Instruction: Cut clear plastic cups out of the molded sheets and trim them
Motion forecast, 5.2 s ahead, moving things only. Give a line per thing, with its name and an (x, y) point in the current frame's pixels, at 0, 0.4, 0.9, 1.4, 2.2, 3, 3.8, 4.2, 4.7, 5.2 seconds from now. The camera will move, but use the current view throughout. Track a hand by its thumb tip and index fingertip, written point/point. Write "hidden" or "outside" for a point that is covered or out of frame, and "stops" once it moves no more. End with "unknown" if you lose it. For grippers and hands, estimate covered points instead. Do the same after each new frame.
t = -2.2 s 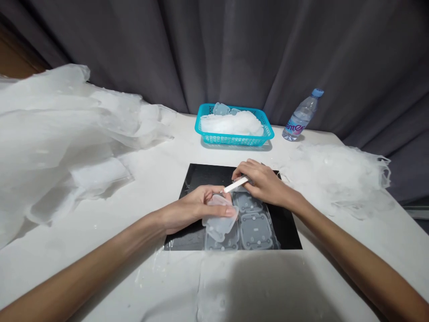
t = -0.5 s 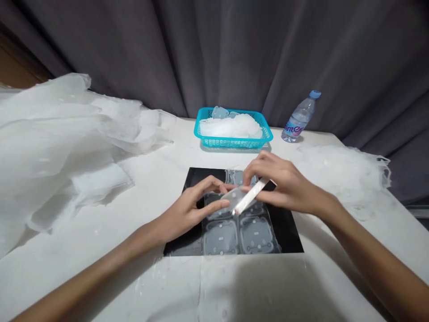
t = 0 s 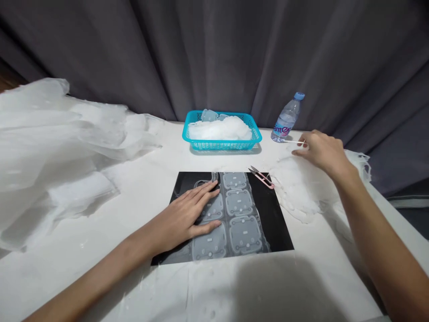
flat white craft knife: (297, 142) (270, 172) (259, 193) (254, 201) (256, 199) (259, 198) (260, 198) (263, 198) (255, 204) (263, 184)
left hand: (217, 225)/(220, 192) (234, 199)/(235, 183) (234, 201)/(233, 180) (236, 202)/(233, 180) (236, 203)/(233, 178) (237, 203)/(233, 177) (237, 203)/(233, 178) (236, 203)/(233, 177) (237, 202)/(233, 178) (237, 202)/(232, 169)
right hand: (292, 146)/(300, 146) (252, 162)/(242, 173) (240, 191)/(237, 191) (238, 194)/(231, 194) (240, 195)/(233, 193) (242, 195)/(235, 193) (245, 194)/(237, 192) (246, 194)/(241, 193) (239, 193)/(233, 193) (245, 172)/(239, 174)

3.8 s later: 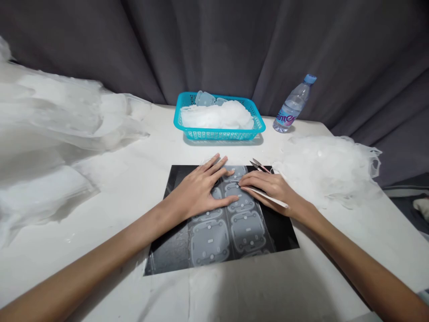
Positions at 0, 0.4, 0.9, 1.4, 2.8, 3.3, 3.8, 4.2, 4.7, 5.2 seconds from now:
flat white craft knife: (265, 196) (269, 196) (259, 202) (267, 180) (263, 192) (259, 197) (271, 182) (245, 174) (232, 173) (250, 174)
clear square plastic cup piece: (235, 175) (235, 175) (235, 175) (235, 169) (228, 172) (229, 175) (233, 180) (237, 191) (246, 200) (240, 194)
left hand: (239, 200)/(233, 172) (238, 201)/(233, 171) (238, 200)/(232, 172) (238, 200)/(232, 162) (238, 176)/(236, 173) (244, 178)/(240, 178) (243, 184)/(242, 174) (240, 185)/(238, 196) (244, 200)/(241, 214) (238, 192)/(236, 197)
right hand: (248, 191)/(239, 190) (249, 192)/(243, 191) (240, 190)/(234, 190) (248, 167)/(241, 168) (244, 181)/(244, 182) (245, 182)/(246, 183) (253, 171)/(253, 173) (234, 176)/(234, 176) (236, 174)/(238, 176) (240, 179)/(243, 183)

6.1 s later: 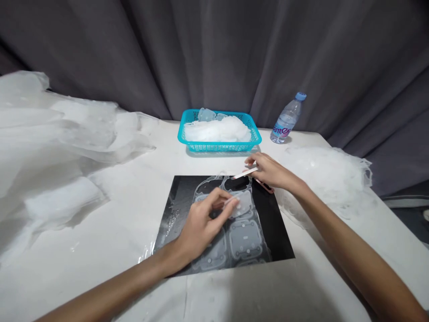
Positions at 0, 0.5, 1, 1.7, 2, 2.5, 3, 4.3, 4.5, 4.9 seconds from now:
flat white craft knife: (246, 173) (271, 193) (263, 185) (248, 196) (246, 196) (254, 124) (286, 198) (272, 222) (267, 224) (264, 226)
clear square plastic cup piece: (237, 202) (236, 194) (231, 191) (229, 208) (227, 205) hidden hidden hidden hidden hidden
left hand: (237, 206)/(234, 209) (227, 196)/(227, 197) (228, 189)/(222, 184) (232, 200)/(231, 202) (230, 196)/(228, 200) (229, 237)/(235, 198) (223, 212)/(235, 192) (236, 224)/(235, 195) stops
right hand: (250, 170)/(245, 165) (243, 192)/(248, 192) (240, 182)/(246, 181) (233, 193)/(235, 194) (235, 194)/(233, 194) (250, 121)/(250, 126) (258, 185)/(253, 196) (248, 216)/(242, 216) (242, 217)/(236, 217) (241, 217)/(236, 217)

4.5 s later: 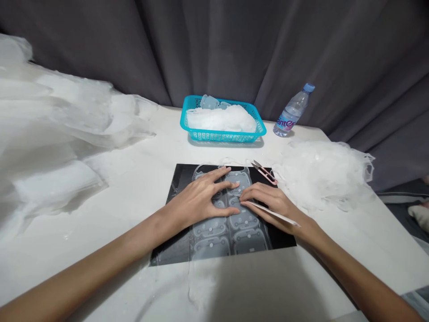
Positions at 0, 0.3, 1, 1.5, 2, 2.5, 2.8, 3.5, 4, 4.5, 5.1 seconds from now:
flat white craft knife: (271, 212) (269, 214) (275, 211) (267, 213) (280, 182) (277, 206) (305, 192) (273, 201) (267, 202) (277, 203) (264, 199)
clear square plastic cup piece: (238, 184) (238, 184) (238, 184) (238, 184) (246, 171) (232, 180) (233, 183) (238, 184) (235, 185) (237, 183) (240, 188)
left hand: (239, 213)/(237, 185) (238, 212)/(237, 184) (239, 213)/(238, 184) (240, 204)/(236, 185) (242, 206)/(230, 165) (240, 168)/(238, 190) (240, 179)/(239, 183) (246, 184)/(235, 183) (251, 191)/(238, 182) (247, 182)/(245, 181) (248, 184)/(247, 188)
right hand: (246, 205)/(241, 205) (245, 205)/(240, 205) (251, 204)/(245, 204) (245, 201)/(236, 195) (257, 168)/(252, 170) (248, 193)/(240, 185) (280, 170)/(262, 178) (252, 190)/(248, 192) (249, 190)/(251, 194) (257, 195)/(256, 193) (252, 183)/(253, 188)

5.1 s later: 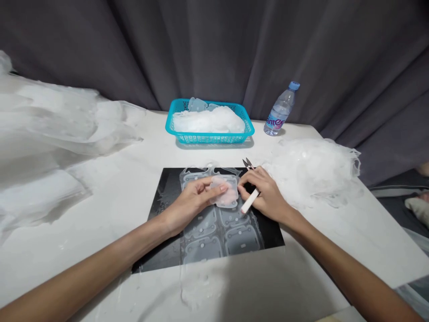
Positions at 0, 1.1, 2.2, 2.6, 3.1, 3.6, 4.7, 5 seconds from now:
flat white craft knife: (250, 201) (228, 184) (253, 162) (253, 187) (257, 184) (261, 186) (253, 185) (261, 180)
clear square plastic cup piece: (225, 191) (229, 207) (228, 198) (226, 196) (228, 195) stops
left hand: (231, 188)/(232, 192) (226, 199)/(218, 210) (223, 195)/(224, 197) (216, 196)/(224, 195) (217, 195)/(221, 197) (219, 193)/(224, 196) (214, 199)/(226, 197) (212, 200)/(225, 197)
right hand: (239, 186)/(239, 191) (224, 172)/(226, 175) (239, 160)/(236, 159) (239, 198)/(235, 192) (236, 190)/(229, 182) (237, 191)/(230, 184) (245, 181)/(240, 188) (244, 186)/(228, 177)

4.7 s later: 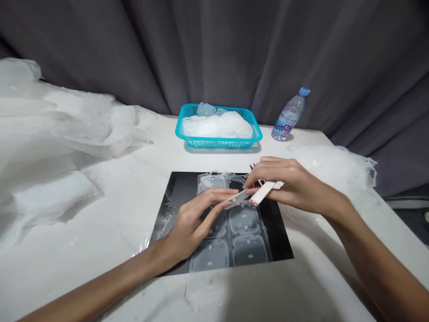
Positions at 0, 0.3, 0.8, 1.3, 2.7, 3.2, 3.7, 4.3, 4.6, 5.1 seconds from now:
flat white craft knife: (263, 192) (272, 189) (257, 171) (226, 246) (236, 217) (242, 197) (230, 218) (238, 218) (249, 214) (250, 212)
clear square plastic cup piece: (238, 199) (237, 199) (227, 197) (223, 189) (215, 192) (219, 185) (215, 188) (219, 188) stops
left hand: (223, 205)/(236, 204) (222, 206)/(234, 203) (221, 194)/(223, 198) (221, 192)/(221, 197) (219, 184)/(220, 189) (209, 176)/(214, 179) (210, 179)/(216, 176) (214, 186)/(217, 183) (215, 190)/(220, 188) (216, 188)/(217, 190)
right hand: (256, 188)/(250, 195) (254, 193)/(239, 184) (244, 183)/(238, 179) (220, 212)/(206, 216) (220, 202)/(214, 193) (233, 186)/(226, 180) (223, 200)/(214, 193) (232, 196)/(223, 187) (238, 192)/(226, 186) (237, 191)/(225, 185)

